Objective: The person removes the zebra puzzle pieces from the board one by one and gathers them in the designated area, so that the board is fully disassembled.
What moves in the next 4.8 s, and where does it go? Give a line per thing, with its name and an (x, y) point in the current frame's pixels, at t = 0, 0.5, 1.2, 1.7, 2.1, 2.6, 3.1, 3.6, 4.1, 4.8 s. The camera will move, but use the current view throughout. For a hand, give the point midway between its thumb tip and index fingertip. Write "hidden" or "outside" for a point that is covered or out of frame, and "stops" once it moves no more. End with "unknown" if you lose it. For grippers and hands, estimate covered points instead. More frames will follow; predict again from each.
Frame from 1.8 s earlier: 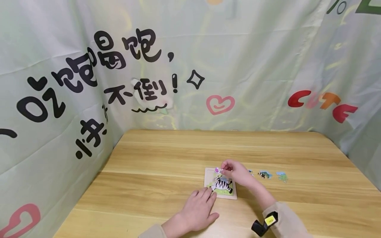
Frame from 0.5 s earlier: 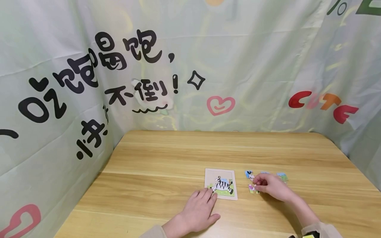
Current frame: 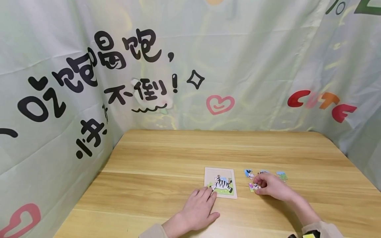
right hand: (258, 190) (251, 179) (224, 180) (222, 181) (222, 182) (223, 181) (223, 181) (222, 181) (222, 180) (224, 178)

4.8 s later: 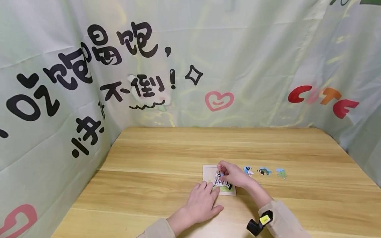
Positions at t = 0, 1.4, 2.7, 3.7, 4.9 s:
zebra striped body puzzle piece: (219, 178) (245, 168) (269, 187) stops
left hand: (225, 199) (225, 201) (224, 200) (225, 199) (235, 198)
right hand: (223, 176) (250, 165) (272, 189) (242, 174) (230, 179)

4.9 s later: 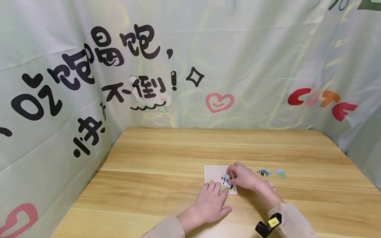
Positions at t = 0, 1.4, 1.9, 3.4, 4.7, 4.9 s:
blue zebra rump puzzle piece: (226, 178) (229, 176) (259, 173) (286, 188) stops
right hand: (231, 180) (236, 177) (265, 174) (292, 188) (247, 172) (234, 175)

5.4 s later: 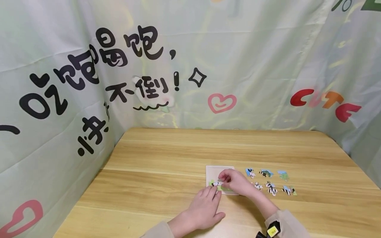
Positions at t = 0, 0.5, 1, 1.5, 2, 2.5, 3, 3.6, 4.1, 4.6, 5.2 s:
green front hoof puzzle piece: (214, 184) (214, 185) (213, 185) (213, 185) (213, 185) (213, 184) (214, 185) (219, 181) (242, 177) (258, 191) (261, 201)
left hand: (227, 204) (221, 206) (221, 206) (220, 206) (220, 206) (220, 206) (220, 206) (220, 208) (220, 203) stops
right hand: (224, 184) (218, 186) (218, 187) (218, 186) (218, 186) (218, 185) (219, 181) (224, 176) (247, 175) (264, 190) (264, 200)

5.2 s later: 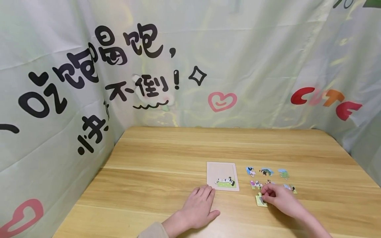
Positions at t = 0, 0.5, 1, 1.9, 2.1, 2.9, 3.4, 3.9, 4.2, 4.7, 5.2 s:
grass and zebra belly puzzle piece: (223, 183) (223, 183) (223, 183) (223, 183) (223, 183) (221, 183) (221, 182) (221, 182) (221, 181) (229, 175) (256, 180)
right hand: (265, 199) (262, 203) (264, 203) (232, 178) (227, 180) (227, 184) (227, 184) (226, 181) (226, 179) (234, 172) (262, 179)

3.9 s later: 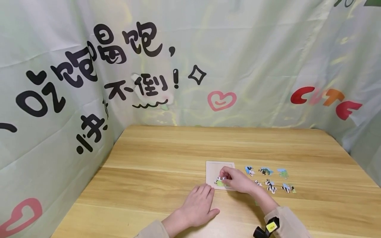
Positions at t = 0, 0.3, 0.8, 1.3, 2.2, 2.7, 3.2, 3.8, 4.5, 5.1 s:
grass and zebra belly puzzle piece: (220, 182) (220, 180) (228, 174) (255, 179) (283, 196) (277, 201) (278, 202) (275, 202) stops
right hand: (225, 180) (226, 179) (233, 172) (261, 178) (289, 196) (284, 202) (281, 206) (279, 204) (240, 179) (233, 182)

